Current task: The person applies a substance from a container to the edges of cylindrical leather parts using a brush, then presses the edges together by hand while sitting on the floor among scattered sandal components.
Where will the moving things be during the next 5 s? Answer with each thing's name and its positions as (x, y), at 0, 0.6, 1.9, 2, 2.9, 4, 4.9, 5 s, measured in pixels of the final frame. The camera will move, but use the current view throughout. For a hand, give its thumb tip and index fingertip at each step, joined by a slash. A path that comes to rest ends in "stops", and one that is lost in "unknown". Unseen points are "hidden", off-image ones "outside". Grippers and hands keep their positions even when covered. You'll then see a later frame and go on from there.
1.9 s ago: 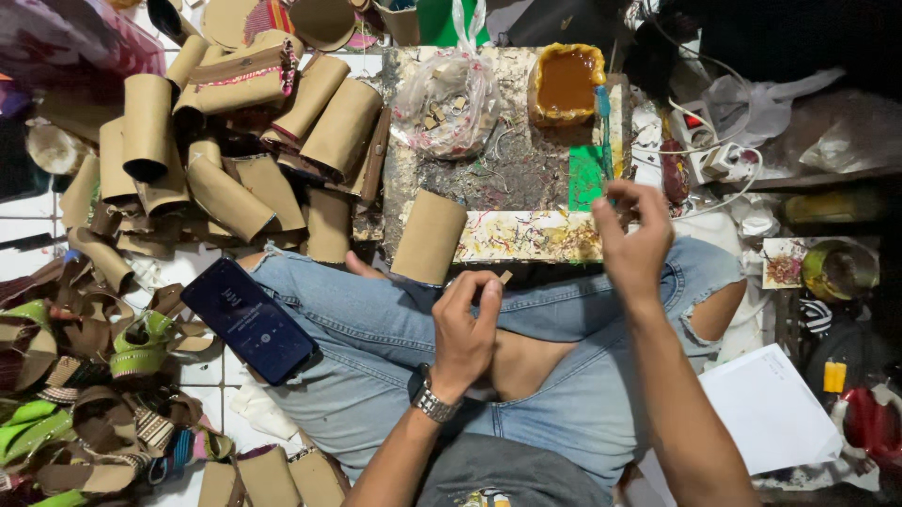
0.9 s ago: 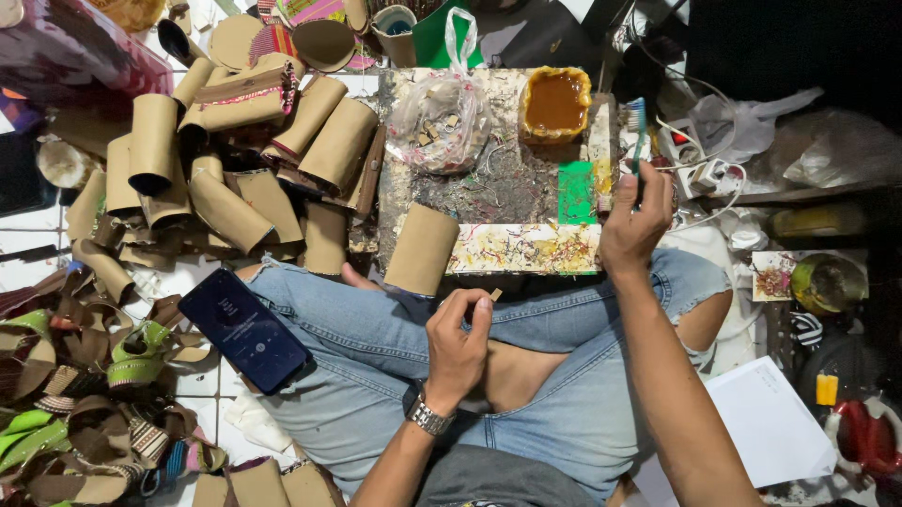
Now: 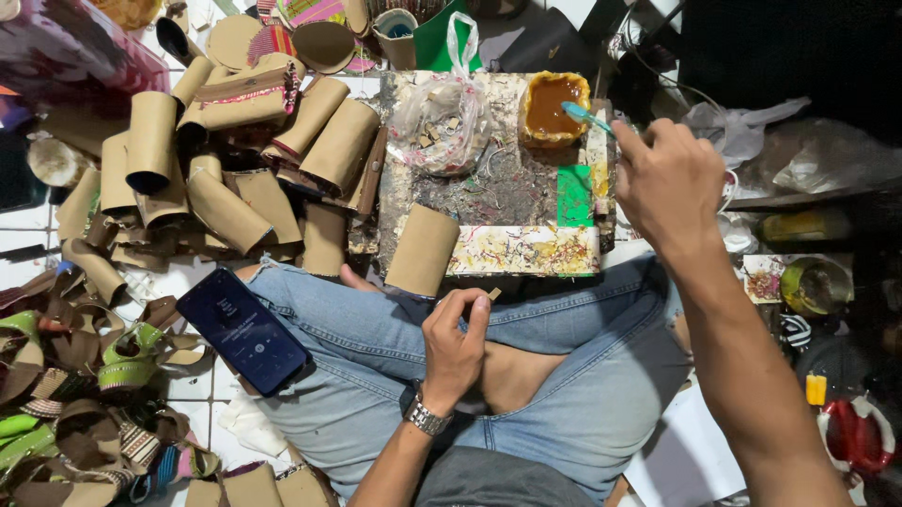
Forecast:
teal toothbrush: (609, 130) (618, 160) (576, 306) (573, 304) stops
small tan leather tab: (493, 294) (497, 291) (516, 291) stops
left hand: (481, 296)/(489, 300) (484, 297)/(492, 301) (505, 289)/(504, 301) (506, 290)/(505, 302) (499, 285)/(504, 299) (505, 293)/(506, 301) stops
right hand: (627, 155)/(619, 135) (637, 189)/(628, 160) (581, 311)/(569, 297) (581, 309)/(569, 295) (579, 312)/(574, 296) (579, 309)/(581, 296) (579, 313)/(574, 300) (575, 314)/(572, 299)

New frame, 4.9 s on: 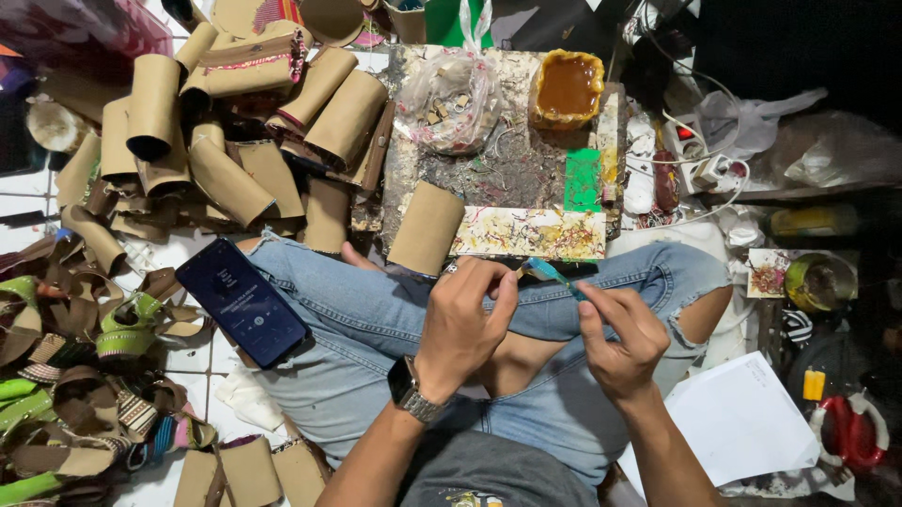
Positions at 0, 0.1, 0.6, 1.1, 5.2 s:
teal toothbrush: (575, 290) (574, 289) (597, 294) (644, 259) hidden
small tan leather tab: (519, 273) (517, 273) (506, 263) (477, 260) hidden
left hand: (512, 275)/(511, 283) (513, 274)/(512, 282) (495, 264)/(496, 275) (463, 261)/(473, 270) unknown
right hand: (584, 297)/(580, 283) (581, 298)/(578, 282) (611, 293)/(596, 285) (658, 267)/(641, 257) outside

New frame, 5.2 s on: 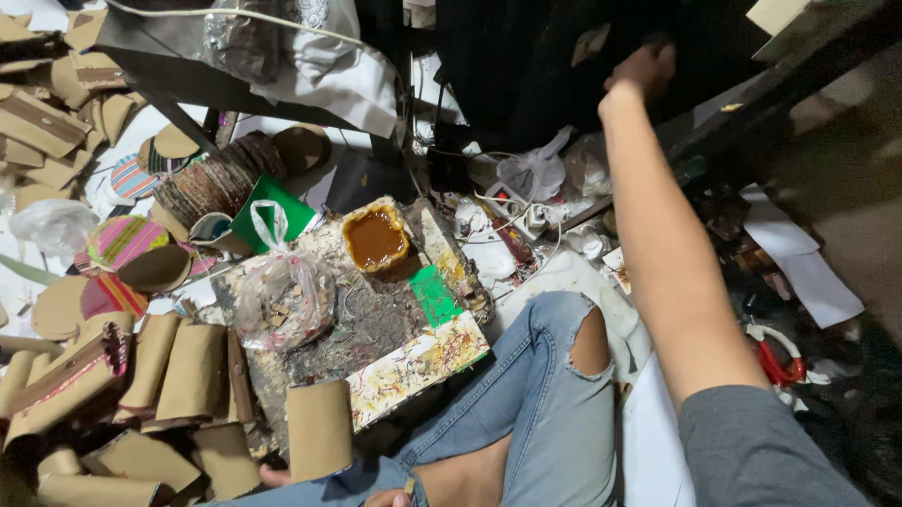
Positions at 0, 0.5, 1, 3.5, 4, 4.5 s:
teal toothbrush: hidden (636, 42) (638, 28) hidden (575, 36) hidden
right hand: (653, 50)/(650, 59) (622, 57)/(609, 66) (625, 42)/(613, 37) outside (572, 56)/(556, 63) outside

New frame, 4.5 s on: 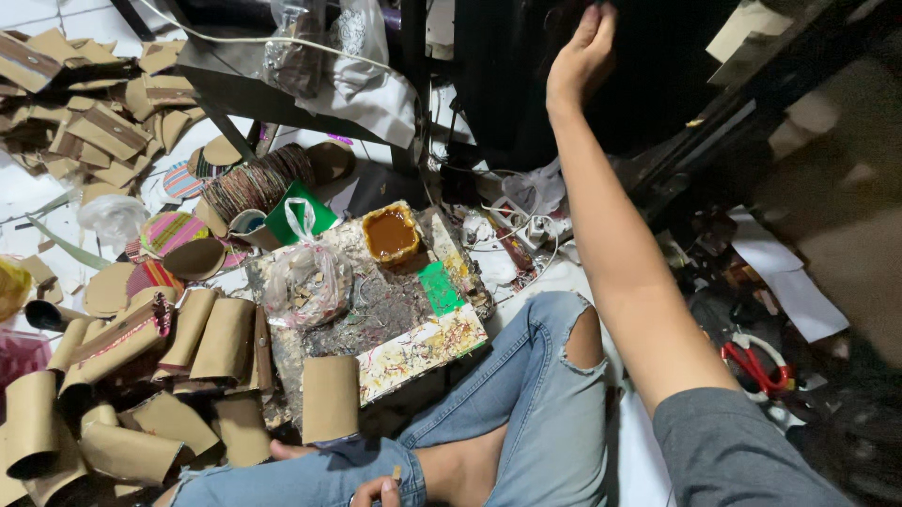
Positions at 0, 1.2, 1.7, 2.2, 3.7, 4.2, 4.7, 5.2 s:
teal toothbrush: hidden hidden (595, 15) (588, 31) (459, 342) (415, 377) (410, 404) (412, 409)
small tan leather tab: hidden hidden hidden (390, 474) (399, 377) (432, 395) (435, 427) (436, 430)
right hand: (597, 10)/(597, 2) (578, 34)/(576, 30) (580, 35)/(575, 39) (586, 49)/(567, 54) (472, 358)/(454, 366) (443, 421)/(428, 421) (420, 381)/(418, 373) (423, 381)/(427, 380)

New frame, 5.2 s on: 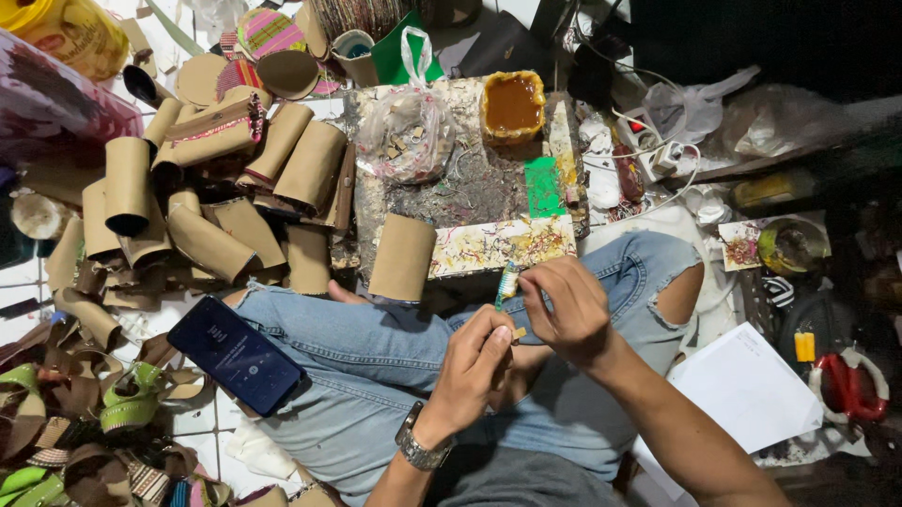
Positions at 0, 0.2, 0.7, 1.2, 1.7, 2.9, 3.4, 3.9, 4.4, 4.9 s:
teal toothbrush: (499, 304) (507, 309) (461, 317) (469, 315) (489, 321) (474, 314) (473, 338) (442, 305) (455, 292) (512, 241)
small tan leather tab: (519, 334) (517, 333) (499, 334) (480, 336) (505, 349) (485, 333) (479, 320) (473, 307) (484, 308) (468, 303)
left hand: (506, 326)/(506, 349) (508, 331)/(511, 346) (459, 335)/(461, 355) (471, 333)/(471, 353) (494, 340)/(492, 365) (477, 333)/(475, 351) (476, 327)/(477, 348) (458, 312)/(464, 323) (469, 308)/(481, 315) (453, 303)/(467, 310)
right hand: (525, 281)/(527, 281) (537, 277)/(538, 283) (644, 198)/(638, 206) (559, 233)/(565, 227) (512, 300)/(505, 298) (590, 247)/(580, 281) (509, 302)/(495, 300) (483, 348)/(470, 334) (473, 342)/(474, 322) (520, 259)/(522, 247)

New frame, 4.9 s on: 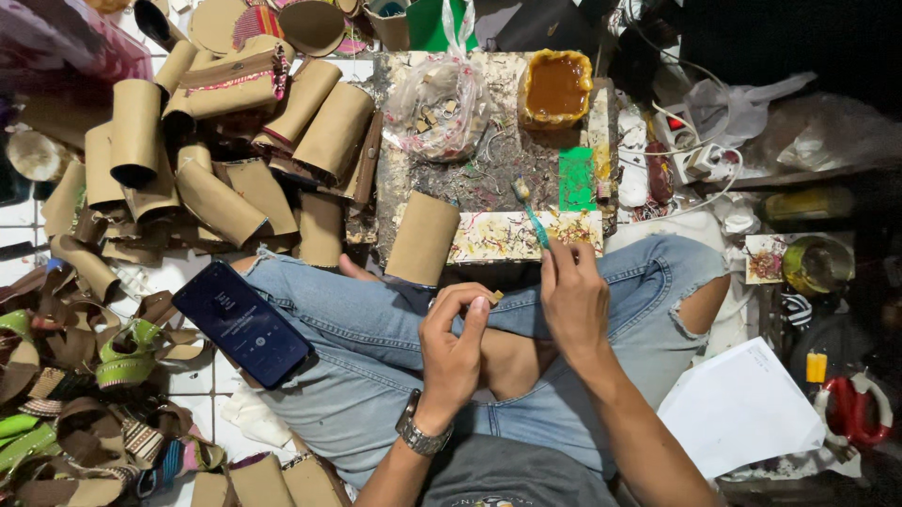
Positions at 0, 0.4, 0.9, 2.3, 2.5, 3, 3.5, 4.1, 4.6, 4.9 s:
small tan leather tab: (495, 297) (486, 292) (489, 299) (497, 328) (495, 334) hidden hidden hidden (482, 317) hidden
tan cylindrical leather sleeve with dark lining: (423, 239) (423, 239) (423, 239) (457, 300) (456, 302) (470, 314) (478, 326) (481, 341) (490, 324) (491, 326)
left hand: (480, 296)/(493, 304) (472, 294)/(487, 304) (475, 296)/(486, 311) (410, 303)/(445, 269) (429, 293)/(449, 267) (445, 299)/(454, 297) (454, 308)/(474, 283) (462, 315)/(474, 301) (464, 308)/(488, 305) (467, 304)/(496, 292)
right hand: (546, 253)/(549, 241) (546, 259)/(546, 252) (492, 303)/(481, 291) (503, 324)/(501, 322) (499, 332)/(496, 330) (507, 330)/(505, 327) (500, 344)/(498, 340) (500, 352)/(500, 350) (489, 314)/(491, 313) (500, 311)/(501, 309)

